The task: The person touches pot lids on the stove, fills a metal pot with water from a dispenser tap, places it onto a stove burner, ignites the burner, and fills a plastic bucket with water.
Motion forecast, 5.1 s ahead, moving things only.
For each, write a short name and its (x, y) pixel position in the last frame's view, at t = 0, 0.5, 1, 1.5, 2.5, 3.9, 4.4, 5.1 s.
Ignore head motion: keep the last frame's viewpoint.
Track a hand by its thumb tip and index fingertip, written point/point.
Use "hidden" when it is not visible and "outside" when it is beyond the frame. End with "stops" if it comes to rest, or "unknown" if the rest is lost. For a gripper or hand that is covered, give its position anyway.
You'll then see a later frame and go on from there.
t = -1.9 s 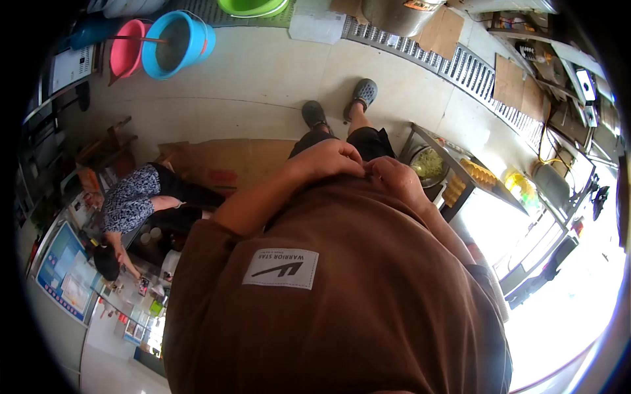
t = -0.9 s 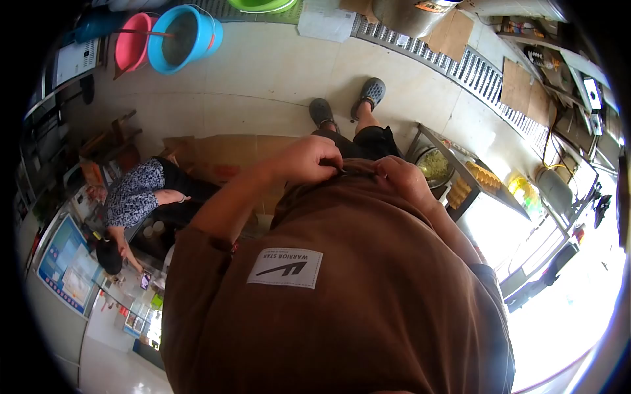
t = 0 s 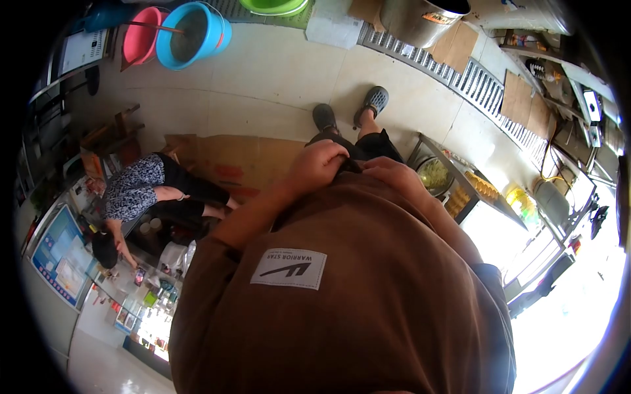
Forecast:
left hand: (342, 158)/(345, 154) (337, 166)/(341, 163) (322, 172)/(327, 169) (319, 164)/(323, 159) (305, 182)/(310, 178) (283, 177)/(288, 169) (273, 207)/(277, 199) (278, 226)/(278, 213)
right hand: (378, 183)/(369, 175) (376, 184)/(374, 179) (379, 194)/(375, 187) (376, 189)/(372, 184) (372, 190)/(369, 185) (341, 181)/(342, 179) (394, 162)/(391, 155) unknown

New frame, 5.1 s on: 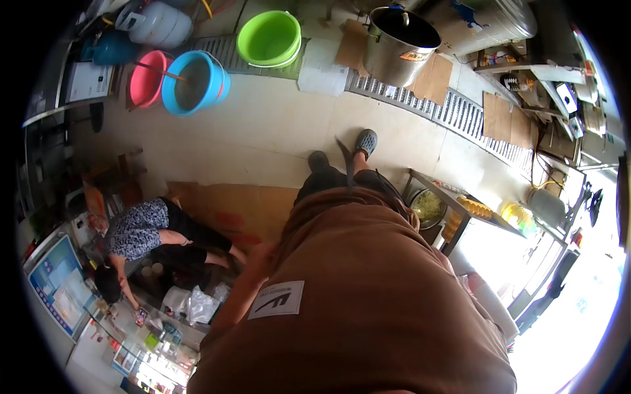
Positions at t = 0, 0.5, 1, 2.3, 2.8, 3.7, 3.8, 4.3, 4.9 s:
left hand: (287, 255)/(287, 245) (297, 237)/(297, 231) (307, 225)/(309, 227) (450, 73)/(445, 75) (519, 101)/(513, 98) (535, 104)/(533, 105) (555, 111)/(552, 112) (559, 127)/(559, 129) (565, 133)/(562, 133)

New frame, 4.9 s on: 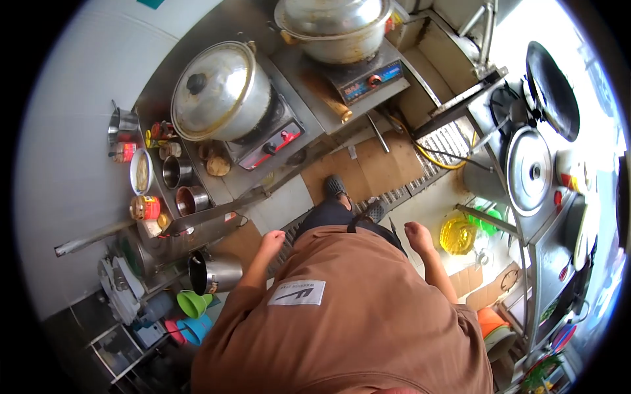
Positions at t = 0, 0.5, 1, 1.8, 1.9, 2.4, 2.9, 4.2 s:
stained domed pot lid with black knob: (333, 10) (333, 10) (323, 4) outside outside (329, 5) stops
left hand: (283, 235)/(286, 235) (272, 225)/(275, 228) (316, 262)/(318, 264) (324, 258)/(326, 257) (325, 258)/(328, 256) (323, 258)/(325, 258) (304, 258)/(305, 258) (319, 272)/(319, 272)
right hand: (408, 228)/(407, 226) (380, 104)/(379, 100) outside outside outside outside (374, 87)/(378, 76) (371, 82)/(380, 91)

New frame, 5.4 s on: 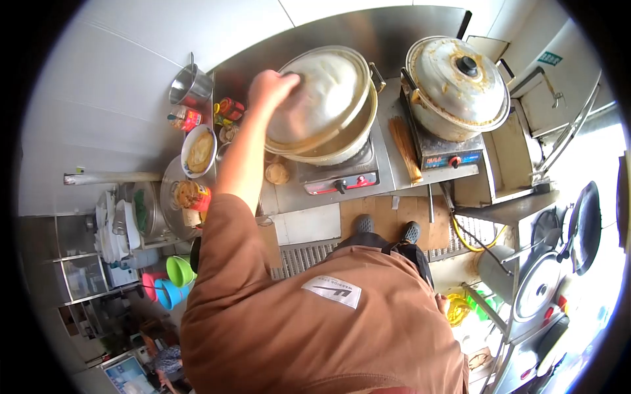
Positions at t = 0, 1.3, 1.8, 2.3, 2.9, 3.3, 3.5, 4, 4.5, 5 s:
flat shiny steel lid: (538, 288) (538, 288) (538, 288) (538, 288) (538, 288) (540, 288) (537, 300) (539, 358) (562, 346) (563, 343)
left hand: (295, 81)/(285, 90) (332, 195)/(346, 203) (343, 185)/(344, 189) (337, 186)/(341, 196) (378, 241)/(374, 240) (400, 242)/(396, 240) (368, 235)/(363, 233) (433, 231)/(429, 232) (438, 280)/(436, 280) (465, 218)/(460, 214)
right hand: (439, 292)/(437, 295) (460, 279)/(458, 281) (446, 302)/(444, 304) (443, 293)/(442, 295) (535, 297)/(540, 299) (542, 291)/(549, 290) (538, 302)/(545, 302) (541, 362)/(543, 364) (564, 350)/(563, 351) (592, 324)/(595, 320)

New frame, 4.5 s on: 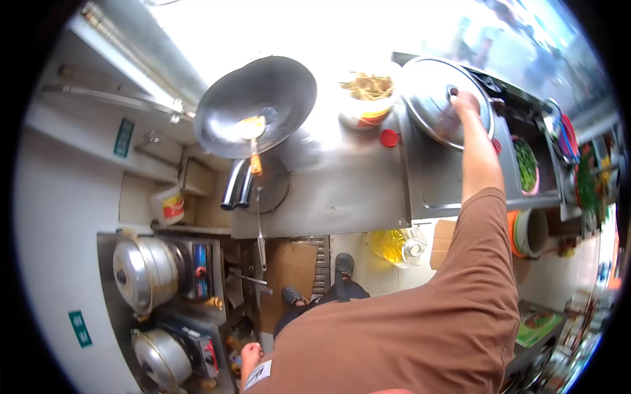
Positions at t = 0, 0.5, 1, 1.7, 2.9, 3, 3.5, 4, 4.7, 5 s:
stained domed pot lid with black knob: (131, 275) (131, 275) (131, 275) (133, 275) (209, 318) (225, 320) (345, 249) (356, 179) (354, 173) (354, 173)
stained aluminum soup pot: (161, 271) (161, 271) (162, 273) (159, 270) (228, 308) (244, 307) (346, 239) (357, 187) (353, 219) (353, 219)
left hand: (258, 345)/(259, 346) (188, 338)/(189, 337) (133, 315)/(138, 316) (132, 315)/(135, 316) (152, 336)/(153, 332) (162, 334)/(164, 331) (245, 252)/(248, 253) (272, 183)/(274, 184) (277, 338)/(273, 334) outside
right hand: (452, 97)/(457, 96) (373, 62)/(370, 51) (120, 234)/(119, 232) (119, 234)/(122, 229) (255, 305)/(263, 292) (283, 309)/(289, 302) (447, 240)/(445, 244) (439, 163)/(439, 169) (406, 285)/(401, 277) (339, 350)/(333, 346)

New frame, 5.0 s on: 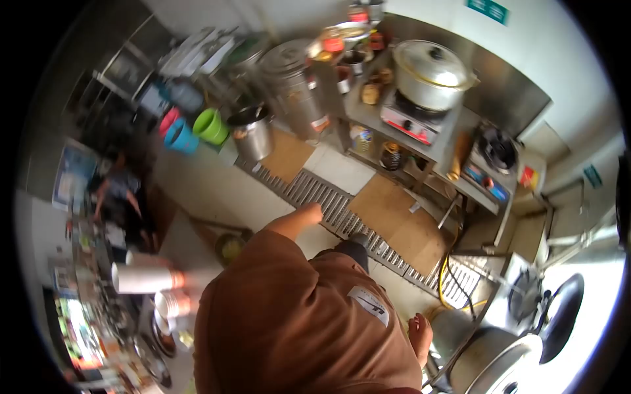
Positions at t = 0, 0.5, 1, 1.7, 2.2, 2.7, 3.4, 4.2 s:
dispenser tap with blue handle: hidden (258, 106) (258, 106) (251, 106) (242, 102) (232, 105) stops
left hand: (318, 215)/(315, 215) (252, 214)/(252, 218) (220, 229)/(221, 234) (206, 172)/(210, 177) (204, 168)/(208, 172) (203, 171)/(208, 177) (239, 235)/(246, 239) (238, 240)/(240, 242)
right hand: (414, 321)/(418, 315) (348, 201)/(354, 199) (262, 126)/(266, 127) (248, 108)/(250, 105) (247, 114)/(251, 113) (261, 129)/(265, 129) (220, 154)/(222, 154) (237, 142)/(239, 143)

